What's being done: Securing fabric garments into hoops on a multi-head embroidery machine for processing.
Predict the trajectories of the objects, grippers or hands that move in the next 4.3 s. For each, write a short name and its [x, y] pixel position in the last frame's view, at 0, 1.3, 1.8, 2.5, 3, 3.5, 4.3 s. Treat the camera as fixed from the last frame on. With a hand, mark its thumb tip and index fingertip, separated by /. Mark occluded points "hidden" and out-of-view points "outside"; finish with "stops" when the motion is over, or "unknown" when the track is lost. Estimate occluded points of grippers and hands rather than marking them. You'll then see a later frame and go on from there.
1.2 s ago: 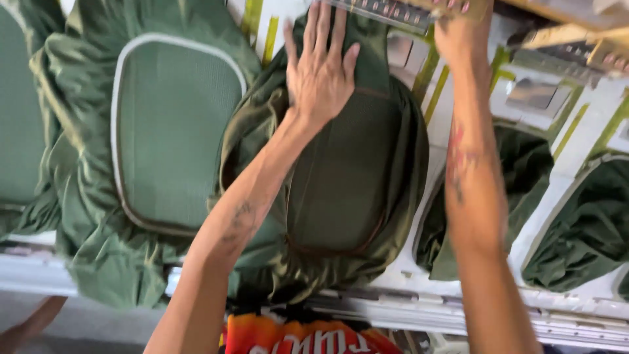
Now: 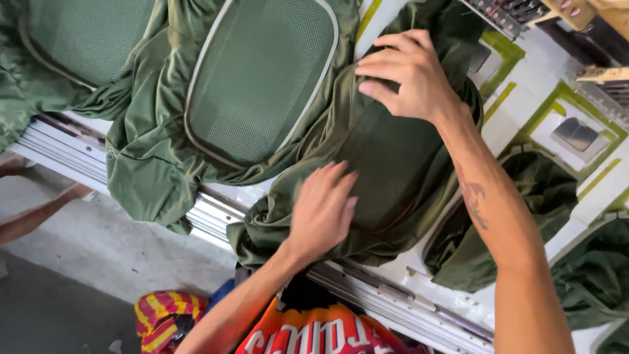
dark green garment in brown hoop: [378, 162] [389, 150] [391, 155] [387, 156] [381, 159] [395, 159] [390, 163]
left hand: [343, 190]/[342, 168] [443, 51]/[447, 9] [485, 105]/[503, 82] [450, 178]/[488, 179] [469, 183]/[481, 162] [418, 190]/[425, 191] [362, 222]/[374, 219]
right hand: [361, 78]/[358, 67] [460, 93]/[494, 69] [439, 162]/[477, 152] [414, 207]/[448, 205] [386, 234]/[411, 229] [407, 209]/[443, 202] [461, 173]/[463, 163]

